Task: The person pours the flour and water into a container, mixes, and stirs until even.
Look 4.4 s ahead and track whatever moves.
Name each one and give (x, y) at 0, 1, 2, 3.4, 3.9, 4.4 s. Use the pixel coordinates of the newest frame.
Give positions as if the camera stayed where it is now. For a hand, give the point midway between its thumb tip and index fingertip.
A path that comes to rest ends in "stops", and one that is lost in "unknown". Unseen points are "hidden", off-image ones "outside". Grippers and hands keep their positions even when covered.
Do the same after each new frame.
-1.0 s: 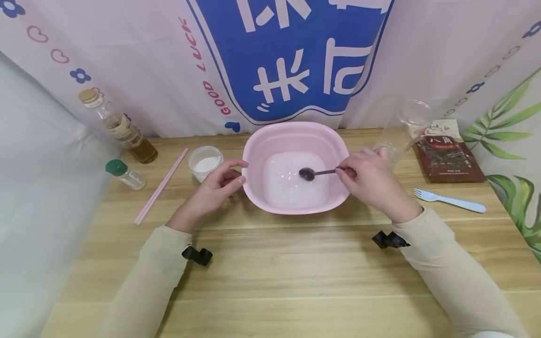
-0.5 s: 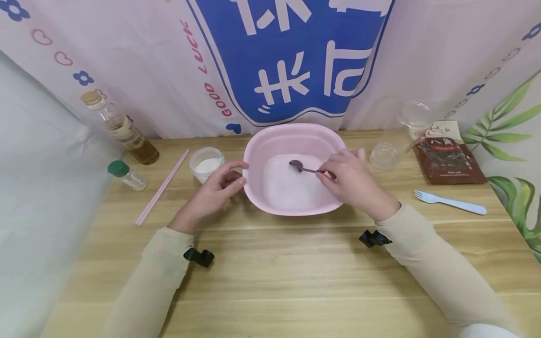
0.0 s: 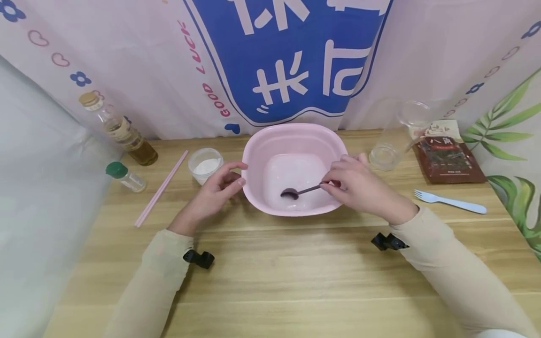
dark brown long-handled spoon: (309, 190) (302, 170) (329, 163) (311, 167) (310, 193) (332, 162)
right hand: (315, 188) (303, 174) (331, 164) (310, 171) (316, 193) (330, 163)

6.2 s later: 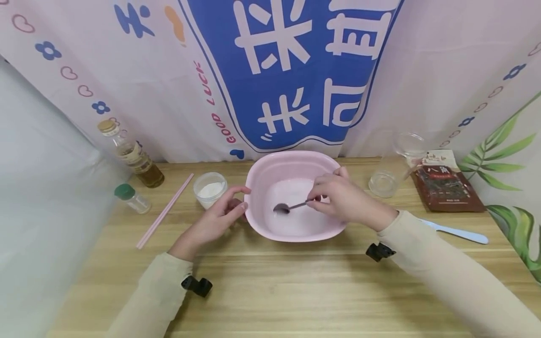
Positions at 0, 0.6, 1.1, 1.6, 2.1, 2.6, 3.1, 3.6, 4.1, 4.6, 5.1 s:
dark brown long-handled spoon: (300, 205) (336, 184) (302, 201) (339, 195) (308, 191) (327, 201) (311, 190) (324, 204) (306, 196) (324, 207) (298, 216)
right hand: (302, 204) (330, 185) (302, 203) (337, 193) (304, 196) (330, 199) (307, 195) (326, 200) (307, 201) (328, 206) (305, 214)

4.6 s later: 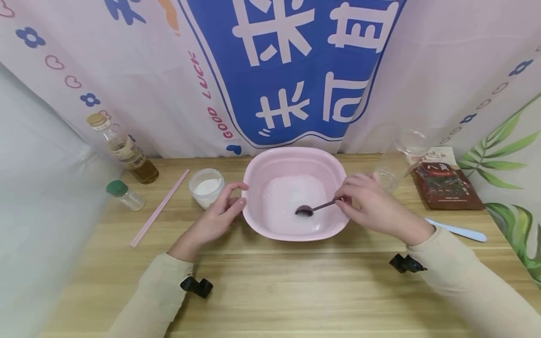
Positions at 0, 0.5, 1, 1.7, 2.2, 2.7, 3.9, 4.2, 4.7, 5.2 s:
dark brown long-handled spoon: (323, 206) (296, 214) (323, 188) (308, 208) (302, 198) (324, 183) (330, 190) (309, 209) (320, 189) (321, 211)
right hand: (327, 204) (303, 212) (321, 190) (300, 202) (297, 188) (323, 183) (331, 189) (314, 205) (322, 191) (326, 211)

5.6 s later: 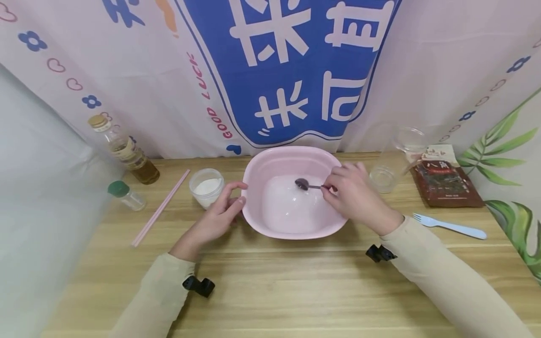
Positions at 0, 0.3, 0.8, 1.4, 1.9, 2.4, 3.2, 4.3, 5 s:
dark brown long-handled spoon: (317, 187) (307, 186) (308, 208) (310, 188) (313, 212) (341, 209) (355, 204) (396, 242) (392, 252)
right hand: (316, 191) (306, 191) (312, 207) (307, 193) (318, 213) (340, 210) (369, 216) (408, 261) (402, 267)

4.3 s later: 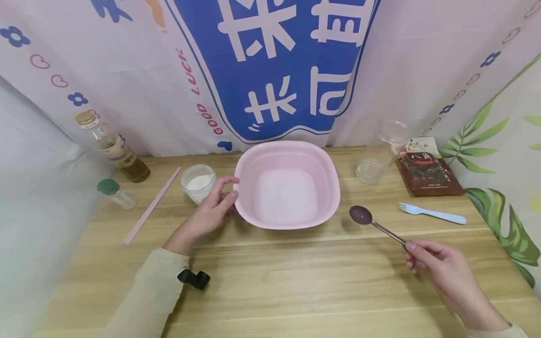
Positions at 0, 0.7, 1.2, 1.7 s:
dark brown long-handled spoon: (383, 229) (379, 240) stops
right hand: (395, 246) (389, 253) (384, 254) (383, 254)

